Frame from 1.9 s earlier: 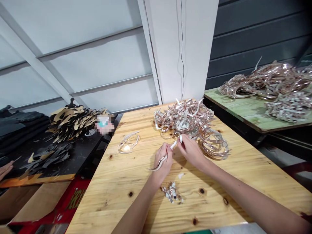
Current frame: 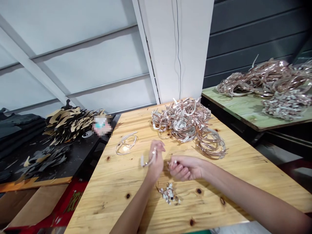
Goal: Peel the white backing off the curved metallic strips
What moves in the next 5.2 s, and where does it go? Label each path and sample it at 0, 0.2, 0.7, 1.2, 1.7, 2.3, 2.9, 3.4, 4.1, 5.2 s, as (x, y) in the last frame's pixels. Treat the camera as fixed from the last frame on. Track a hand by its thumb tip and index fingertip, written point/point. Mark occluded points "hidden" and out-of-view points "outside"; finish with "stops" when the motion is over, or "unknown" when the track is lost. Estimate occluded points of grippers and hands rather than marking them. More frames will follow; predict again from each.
curved metallic strip: (151, 159) (133, 148) (118, 146) (119, 159) stops
white backing strip: (174, 162) (161, 175) (168, 184) hidden hidden hidden hidden hidden hidden hidden
curved metallic strip: hidden hidden hidden hidden hidden (159, 147) (158, 150) (163, 150) (170, 152) (162, 150)
left hand: (157, 144)/(161, 147) (143, 135)/(146, 139) (125, 135)/(135, 143) (129, 136)/(136, 141) (133, 139)/(140, 145) (169, 153)/(171, 152) (149, 144)/(151, 134) (163, 144)/(163, 149) (169, 150)/(169, 158) (158, 145)/(163, 154)
right hand: (168, 169)/(176, 166) (162, 184)/(170, 183) (164, 195)/(172, 187) (168, 221)/(169, 190) (165, 150)/(165, 143) (165, 149)/(168, 152) (164, 153)/(167, 156) (167, 149)/(167, 149) (167, 153)/(170, 156) (167, 149)/(172, 154)

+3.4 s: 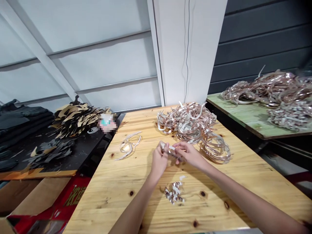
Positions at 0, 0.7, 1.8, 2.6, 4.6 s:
curved metallic strip: (168, 150) (176, 151) (168, 149) (169, 147) (161, 156)
left hand: (169, 143)/(168, 148) (175, 149)/(174, 158) (165, 144)/(169, 153) (172, 144)/(173, 152) (174, 146)/(173, 155)
right hand: (172, 148)/(172, 149) (173, 152)/(175, 156) (173, 148)/(177, 154) (179, 142)/(181, 147) (175, 151)/(176, 157)

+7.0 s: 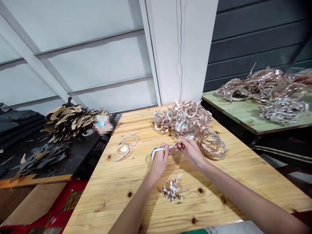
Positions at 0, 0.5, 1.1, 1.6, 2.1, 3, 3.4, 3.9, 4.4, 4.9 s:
curved metallic strip: (158, 150) (157, 150) (158, 151) (139, 146) hidden hidden hidden hidden hidden hidden
white backing strip: (179, 141) (178, 138) (178, 146) (175, 154) (168, 180) hidden hidden hidden hidden hidden
curved metallic strip: hidden hidden hidden hidden hidden hidden (154, 118) (151, 110) (154, 143) (157, 142)
left hand: (168, 146)/(171, 152) (166, 145)/(168, 151) (171, 147)/(171, 152) (151, 137)/(151, 142) unknown
right hand: (180, 137)/(180, 144) (185, 132)/(184, 138) (172, 148)/(172, 149) (167, 159)/(168, 162) (163, 186)/(166, 180) (153, 179)/(149, 167) (150, 128)/(152, 124) (154, 118)/(154, 122) (165, 152)/(167, 158) (168, 151)/(170, 156)

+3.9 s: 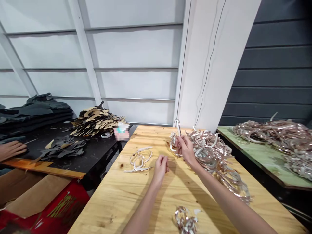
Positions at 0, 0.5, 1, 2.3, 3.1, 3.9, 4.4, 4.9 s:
curved metallic strip: (178, 129) (178, 161) (178, 161) hidden hidden hidden hidden hidden
left hand: (169, 155)/(169, 160) (183, 167)/(189, 164) (184, 161)/(186, 163) unknown
right hand: (180, 137)/(178, 141) (189, 175)/(189, 182) (189, 174)/(188, 181) unknown

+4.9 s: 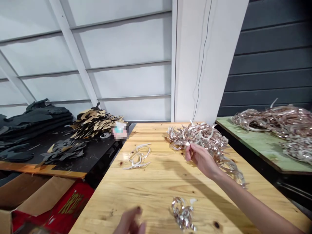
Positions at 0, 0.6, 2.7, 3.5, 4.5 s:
curved metallic strip: (188, 146) (190, 179) (202, 196) (190, 188) (193, 192)
left hand: (142, 203)/(142, 195) (192, 162)/(191, 165) (193, 170)/(196, 177) (192, 167)/(191, 178) (194, 170)/(195, 178)
right hand: (191, 144)/(186, 152) (193, 164)/(192, 169) unknown

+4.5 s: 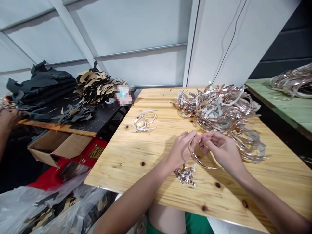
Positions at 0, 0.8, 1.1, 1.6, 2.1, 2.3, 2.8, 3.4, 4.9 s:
curved metallic strip: (196, 158) (196, 146) (200, 142) (205, 137) (194, 138) (189, 136) (193, 134) (190, 138) (177, 137)
left hand: (201, 139)/(200, 146) (202, 138)/(196, 146) (200, 137)/(198, 148) (193, 131)/(193, 143) (196, 134)/(194, 145) (199, 135)/(195, 145) (197, 130)/(199, 143) (203, 134)/(202, 145) (190, 130)/(195, 136)
right hand: (200, 138)/(201, 139) (200, 141)/(199, 143) (204, 143)/(204, 145) (220, 136)/(219, 138) (198, 140)/(199, 147) (199, 139)/(198, 146) (209, 132)/(210, 140) (215, 130)/(217, 141) (207, 127)/(207, 135)

